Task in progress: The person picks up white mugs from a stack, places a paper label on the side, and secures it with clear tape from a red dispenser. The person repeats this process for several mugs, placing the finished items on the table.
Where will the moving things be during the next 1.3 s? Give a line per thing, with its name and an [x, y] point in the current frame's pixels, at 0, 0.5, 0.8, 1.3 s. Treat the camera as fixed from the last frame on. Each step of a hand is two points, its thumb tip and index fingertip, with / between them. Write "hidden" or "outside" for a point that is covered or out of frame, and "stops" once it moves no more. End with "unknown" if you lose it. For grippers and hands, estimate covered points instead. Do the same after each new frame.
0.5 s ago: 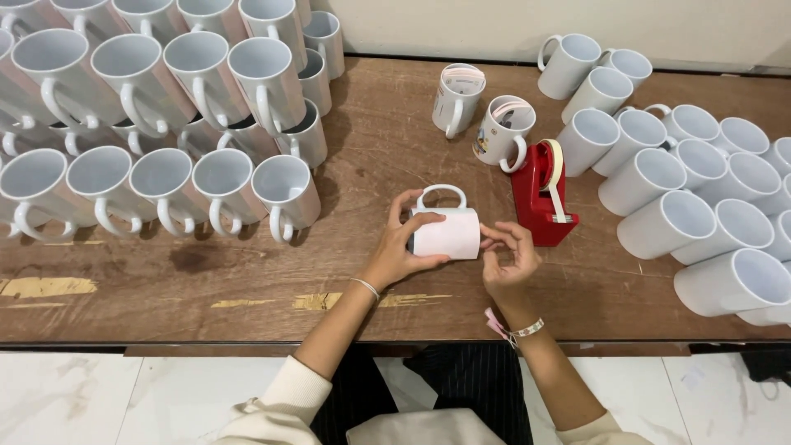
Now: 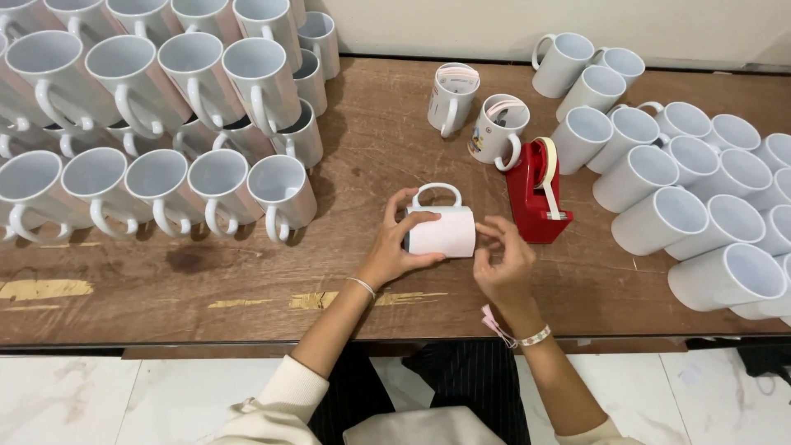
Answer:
piece of clear tape: hidden [554, 207] [554, 221] [517, 234]
right hand: [487, 247]/[484, 223] [551, 208]/[550, 205] [554, 226]/[556, 226] [520, 231]/[519, 229]

